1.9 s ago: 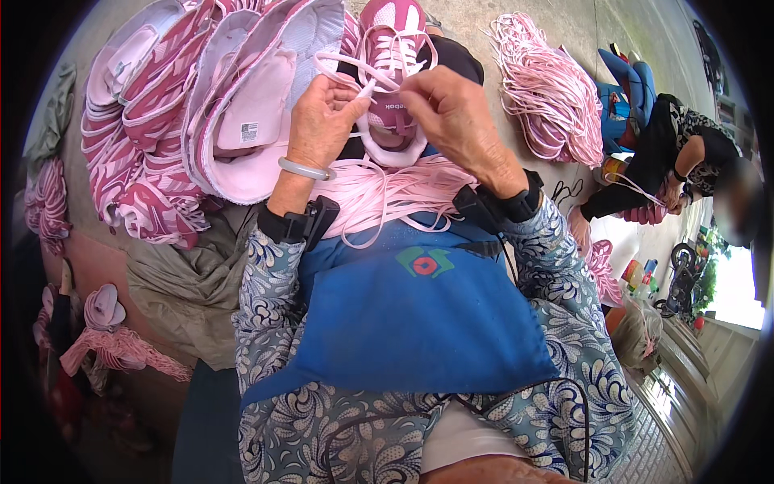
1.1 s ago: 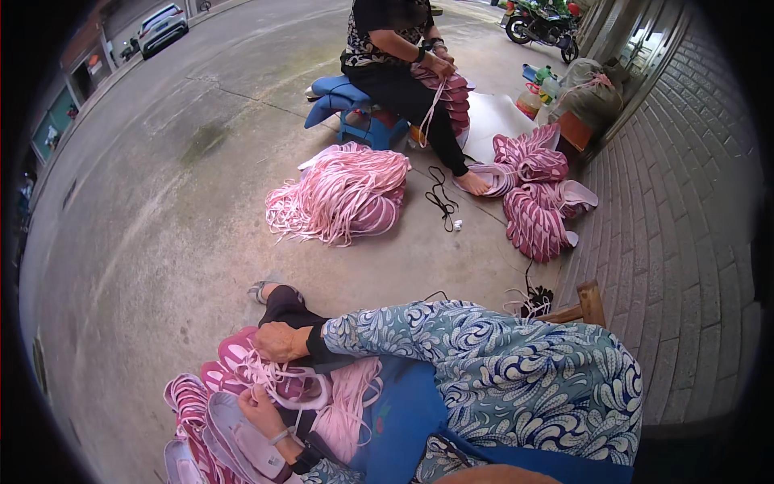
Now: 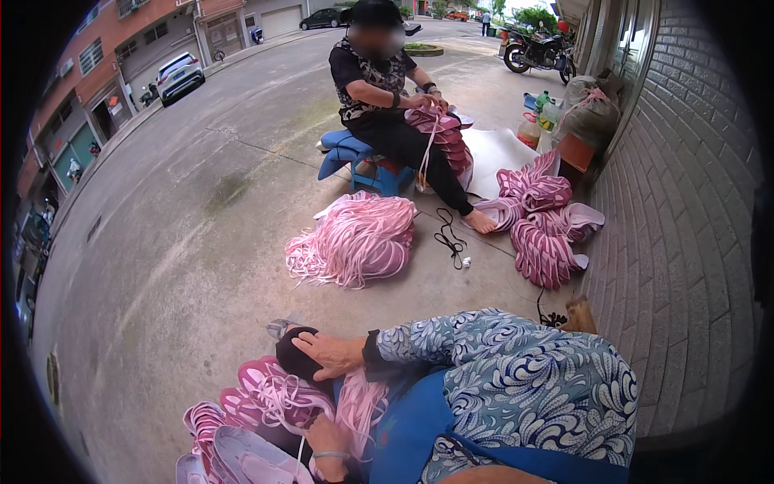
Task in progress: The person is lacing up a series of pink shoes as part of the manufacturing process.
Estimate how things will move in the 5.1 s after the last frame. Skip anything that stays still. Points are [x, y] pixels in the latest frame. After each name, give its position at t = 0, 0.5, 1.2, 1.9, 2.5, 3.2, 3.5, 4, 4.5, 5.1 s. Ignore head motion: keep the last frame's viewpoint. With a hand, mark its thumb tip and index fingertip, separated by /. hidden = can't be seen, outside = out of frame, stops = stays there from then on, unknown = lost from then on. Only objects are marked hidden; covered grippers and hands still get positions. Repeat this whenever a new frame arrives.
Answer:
unlaced pink shoe uppers: [254, 460] [254, 460] [289, 402] [290, 395] [287, 405] [280, 410] [280, 411] [273, 407] [272, 417] [277, 416]
left hand: [340, 420]/[327, 418] [319, 410]/[325, 426] [269, 472]/[276, 474] outside [330, 443]/[284, 418] [345, 431]/[294, 414] [354, 436]/[305, 422] [346, 430]/[297, 419] [330, 433]/[286, 422] [301, 440]/[272, 430]
right hand: [318, 377]/[295, 338] [313, 387]/[291, 347] [306, 389]/[286, 351] [308, 402]/[277, 385] [310, 394]/[285, 366] [317, 393]/[292, 368] [328, 397]/[304, 372] [328, 388]/[308, 365] [305, 381]/[283, 366] [287, 393]/[282, 380]

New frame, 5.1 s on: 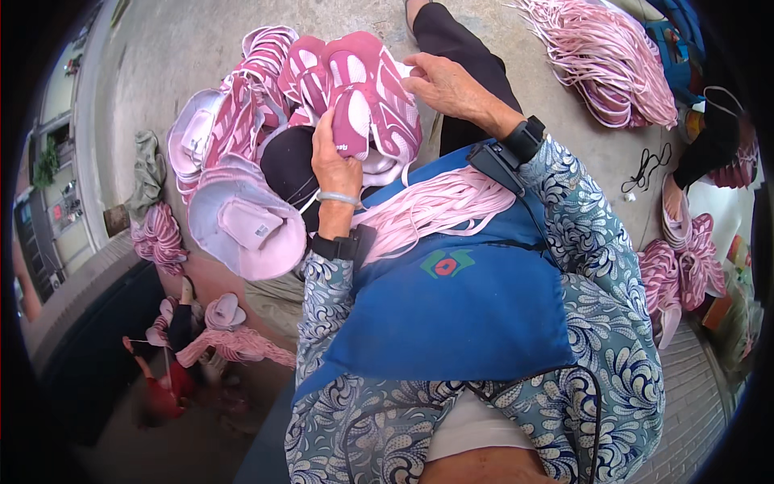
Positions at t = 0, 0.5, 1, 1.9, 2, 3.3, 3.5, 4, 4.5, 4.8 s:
laced pink shoe upper stack: hidden hidden hidden [323, 103] [320, 102] [346, 114] [344, 119] [363, 76] [347, 71] [341, 71]
unlaced pink shoe uppers: [369, 106] [287, 151] [287, 127] [269, 181] [269, 170] [274, 171] [271, 180] [333, 150] [333, 124] [334, 129]
left hand: [352, 141]/[333, 106] [275, 178]/[248, 167] [257, 156]/[235, 145] [247, 189]/[233, 184] [248, 185]/[237, 179] [236, 199]/[220, 199] [227, 211]/[220, 205] [287, 80]/[245, 31] [380, 143]/[394, 103] [380, 140]/[385, 106]
right hand: [401, 83]/[407, 64] [324, 155]/[331, 145] [313, 114]/[319, 105] [323, 108]/[324, 102] [331, 93]/[331, 90] [386, 101]/[386, 101] [379, 108]/[377, 103] [381, 66]/[365, 74] [363, 73]/[354, 85] [360, 75]/[356, 87]

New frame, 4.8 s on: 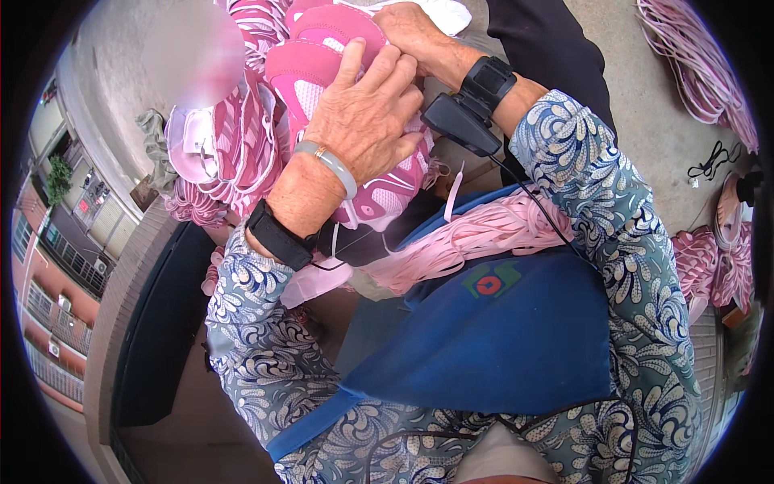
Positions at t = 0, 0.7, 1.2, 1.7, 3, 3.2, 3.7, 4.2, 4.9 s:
laced pink shoe upper stack: [345, 18] [360, 64] [354, 55] [362, 54] [420, 65] [437, 34] hidden hidden hidden
unlaced pink shoe uppers: [351, 127] [295, 185] [331, 160] [340, 140] [363, 144] [392, 98] [414, 74] [417, 46] [428, 122]
left hand: [413, 129]/[414, 83] [261, 147]/[248, 163] [366, 122]/[317, 105] [337, 59]/[316, 63] [415, 213]/[388, 201] [439, 190]/[424, 168] [489, 124]/[485, 100] [493, 96]/[498, 77] [455, 147]/[402, 105]
right hand: [372, 19]/[370, 33] [376, 10]/[370, 19] [369, 29]/[373, 26] [386, 7]/[406, 9] [453, 62]/[433, 48] [464, 51]/[470, 33] [432, 133]/[429, 54] [459, 121]/[444, 48] [448, 122]/[436, 88]

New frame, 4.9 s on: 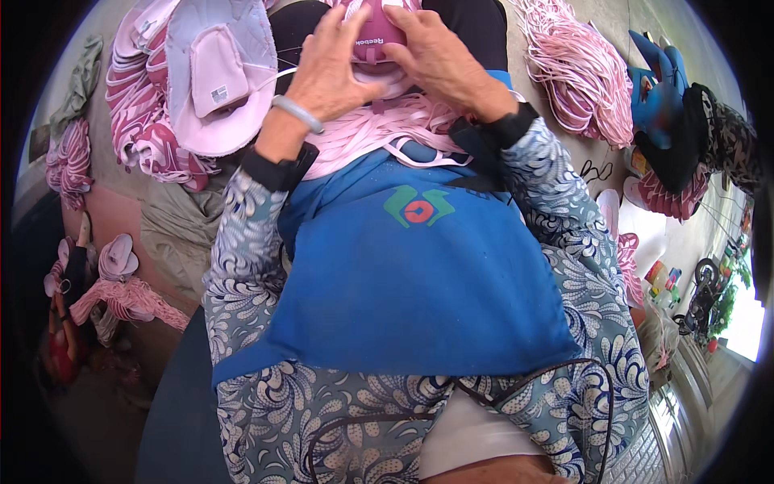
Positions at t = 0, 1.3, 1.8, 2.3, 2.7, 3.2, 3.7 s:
unlaced pink shoe uppers: [377, 34] [373, 63] [368, 36] [373, 20] [369, 16] [366, 21] [374, 42]
left hand: [380, 76]/[375, 5] [409, 124]/[410, 98] [407, 105]/[398, 56] [391, 61]/[401, 26] [402, 77]/[399, 40] [406, 79]/[400, 45] [358, 66]/[345, 63]
right hand: [394, 37]/[398, 10] [496, 192]/[494, 197] [529, 30]/[520, 38] [430, 55]/[440, 48] [415, 67]/[424, 52] [426, 79]/[430, 67] [416, 79]/[425, 66]

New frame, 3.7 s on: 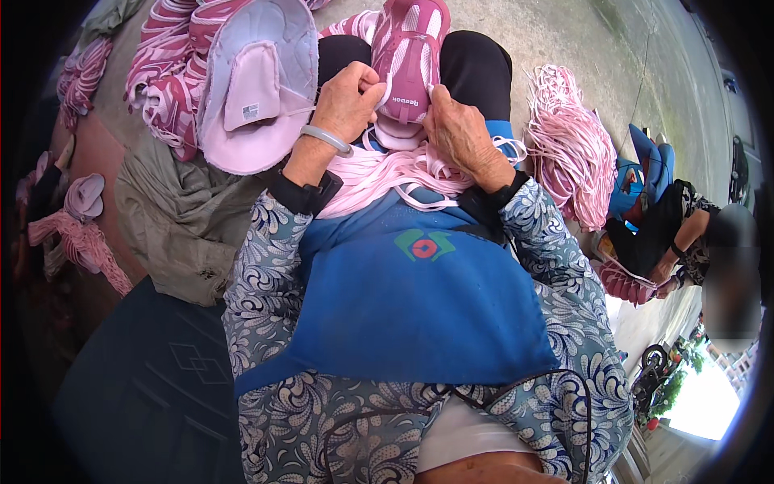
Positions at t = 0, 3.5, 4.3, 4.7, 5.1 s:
pink shoelace: hidden [468, 59] [382, 35] [382, 37] [420, 22]

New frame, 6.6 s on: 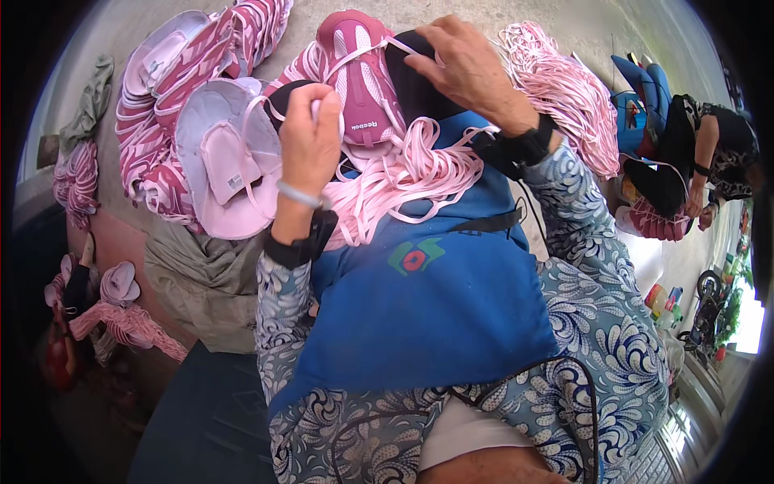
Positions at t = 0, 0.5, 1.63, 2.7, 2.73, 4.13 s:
unlaced pink shoe uppers: [360, 82] [360, 82] [373, 102] stops
pink shoelace: [357, 54] [356, 56] [362, 74] [361, 69] [360, 69] [354, 71]
left hand: [337, 99]/[327, 96] [332, 93]/[330, 90] [340, 91]/[333, 90] [355, 85]/[346, 91] stops
right hand: [424, 53]/[431, 42] [438, 85]/[435, 83] [411, 86]/[411, 82] [393, 76]/[389, 65] [393, 76]/[388, 65] [373, 73]/[369, 64]

